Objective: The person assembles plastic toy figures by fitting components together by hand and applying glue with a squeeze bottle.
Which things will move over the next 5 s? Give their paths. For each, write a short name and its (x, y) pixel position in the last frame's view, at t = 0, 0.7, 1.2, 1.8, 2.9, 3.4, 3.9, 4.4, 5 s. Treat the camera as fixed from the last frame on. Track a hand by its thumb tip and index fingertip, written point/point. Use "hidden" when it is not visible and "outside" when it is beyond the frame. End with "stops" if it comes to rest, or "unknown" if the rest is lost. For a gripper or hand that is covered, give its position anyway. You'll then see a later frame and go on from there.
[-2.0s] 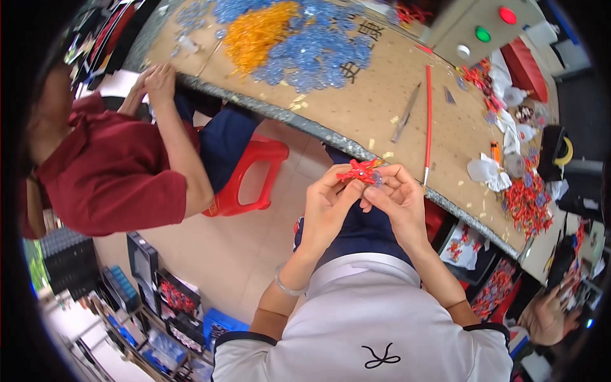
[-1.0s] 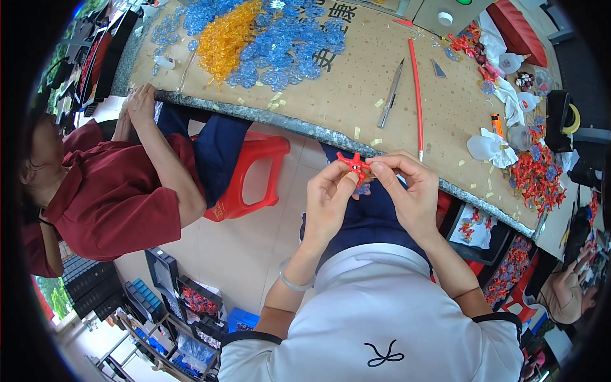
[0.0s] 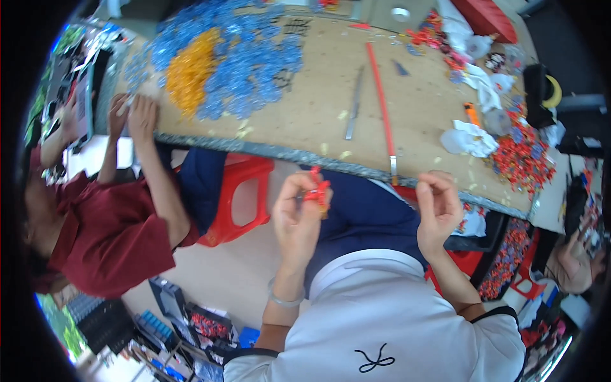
red toy figure with amber and blue base: (316, 192) (329, 186) (326, 190) (328, 191) (324, 192) stops
white glue squeeze bottle: (454, 140) (465, 156) (402, 204) (396, 202) (391, 203) (392, 206) (393, 207) (392, 206) hidden
left hand: (319, 197)/(314, 188) (353, 198)/(327, 179) (353, 203)/(328, 180) stops
right hand: (420, 186)/(422, 177) (452, 157)/(464, 142) (391, 216)/(405, 186) (388, 214)/(397, 185) stops

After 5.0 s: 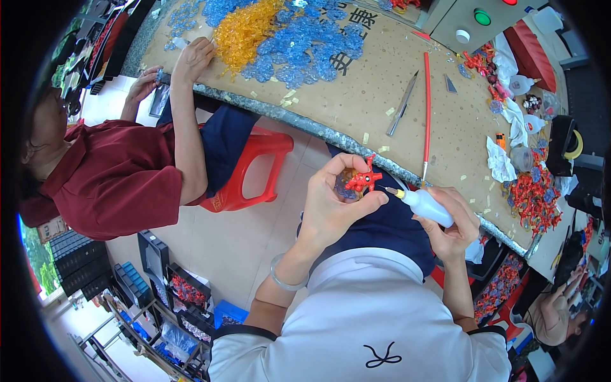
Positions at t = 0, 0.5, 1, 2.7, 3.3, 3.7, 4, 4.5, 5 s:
red toy figure with amber and blue base: (361, 180) (362, 180) (363, 180) (374, 181) (375, 185) (369, 186) (363, 197) (361, 208) (359, 200)
white glue squeeze bottle: hidden hidden (424, 206) (485, 151) stops

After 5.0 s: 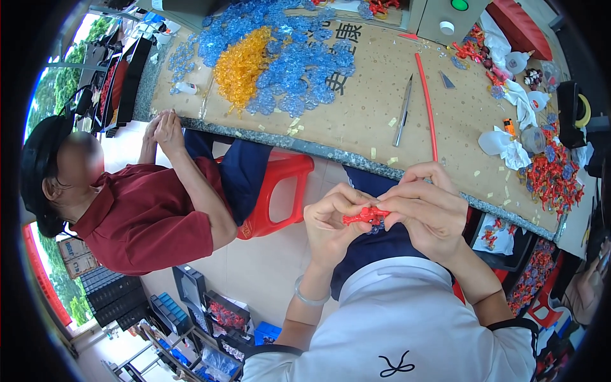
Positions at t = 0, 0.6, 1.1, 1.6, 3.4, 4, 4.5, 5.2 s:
red toy figure with amber and blue base: (369, 217) (372, 214) (376, 218) (377, 215) (374, 209) (377, 223) (369, 218) (365, 198)
left hand: (374, 224)/(363, 219) (375, 226)/(376, 197) (382, 230)/(382, 205) (377, 222)/(381, 201) (373, 215)/(379, 196) (388, 221)/(382, 205) (377, 221)/(364, 196) (369, 204)/(340, 169)
right hand: (387, 221)/(387, 204) (388, 211)/(393, 201) (390, 213)/(397, 205) (392, 208)/(397, 201) (386, 208)/(392, 196) (393, 211)/(395, 204) (389, 219)/(392, 208) (382, 213)/(390, 197)

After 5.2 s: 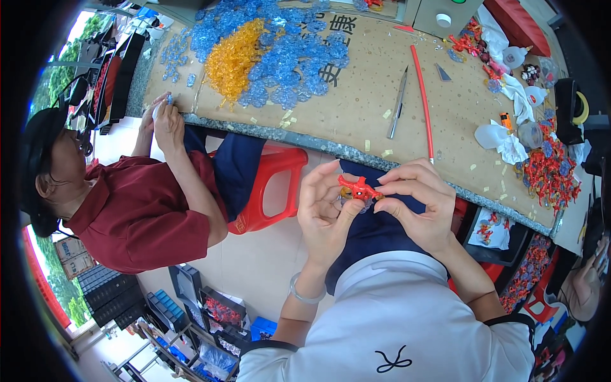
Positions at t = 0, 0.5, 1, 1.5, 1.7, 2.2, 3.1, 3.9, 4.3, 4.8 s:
red toy figure with amber and blue base: (359, 192) (357, 184) (362, 183) (380, 202) (384, 199) (379, 186) (366, 190) stops
white glue squeeze bottle: (489, 136) (489, 136) (489, 136) (489, 136) (489, 136) (489, 136) (434, 198) (427, 200) stops
left hand: (363, 198)/(333, 162) (360, 193)/(332, 165) (364, 189)/(340, 169) (374, 207)/(363, 176) (381, 205)/(377, 181) (377, 194)/(380, 172) (364, 201)/(366, 172) (364, 203)/(365, 174) (361, 203)/(364, 174) (358, 207)/(362, 178)
right hand: (377, 208)/(385, 191) (494, 275)/(505, 260) outside/(496, 353) (386, 183)/(386, 176) (387, 177)/(387, 176) (488, 156)/(516, 152) (422, 211)/(437, 181) (415, 212)/(430, 184) stops

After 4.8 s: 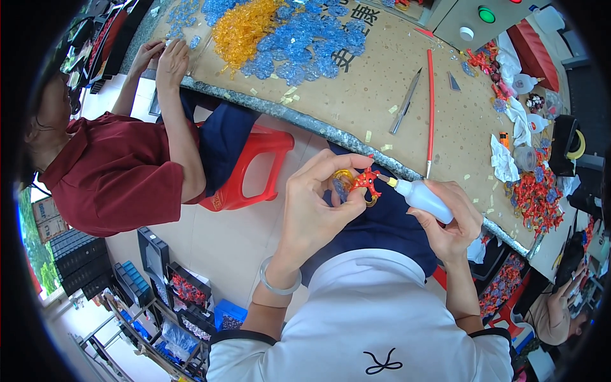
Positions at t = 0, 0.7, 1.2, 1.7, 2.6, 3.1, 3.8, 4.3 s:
red toy figure with amber and blue base: (362, 181) (375, 178) (396, 203) (397, 208) (394, 189) (393, 184) (394, 185) (398, 195)
white glue squeeze bottle: (425, 200) (484, 151) stops
left hand: (355, 195)/(364, 166) (368, 183)/(357, 154) (383, 204)/(394, 172) (387, 205)/(392, 186) (385, 191)/(407, 167) (385, 184)/(399, 164) (389, 188)/(398, 163) (388, 198)/(404, 172)
right hand: (409, 210)/(428, 183) (478, 153)/(489, 140) (415, 198)/(419, 188) (419, 200)/(416, 194) (421, 186)/(422, 175) (407, 187)/(408, 181) stops

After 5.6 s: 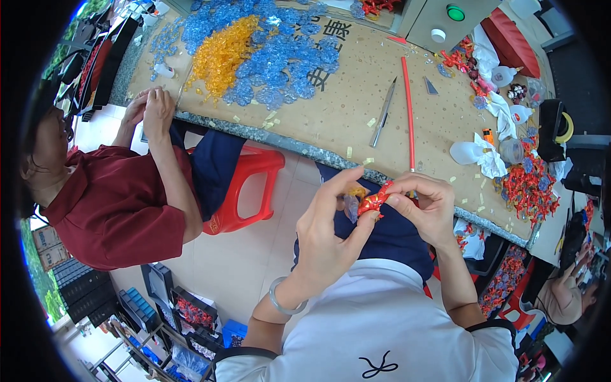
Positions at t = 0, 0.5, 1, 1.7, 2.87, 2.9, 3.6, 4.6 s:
red toy figure with amber and blue base: (368, 202) (363, 203) (369, 209) (365, 198) (386, 199) (387, 196) (388, 199) (372, 207)
left hand: (372, 211)/(359, 173) (363, 208)/(356, 193) (372, 212)/(367, 198) (371, 203)/(363, 182) (384, 204)/(378, 183) (387, 204)/(380, 182) (390, 206)/(383, 185) (379, 214)/(369, 191)
right hand: (388, 200)/(387, 193) (390, 199)/(398, 183) (397, 202)/(398, 196) (393, 190)/(391, 186) (404, 192)/(403, 191) (405, 191)/(405, 189) (406, 191)/(408, 190) (402, 198)/(399, 195)

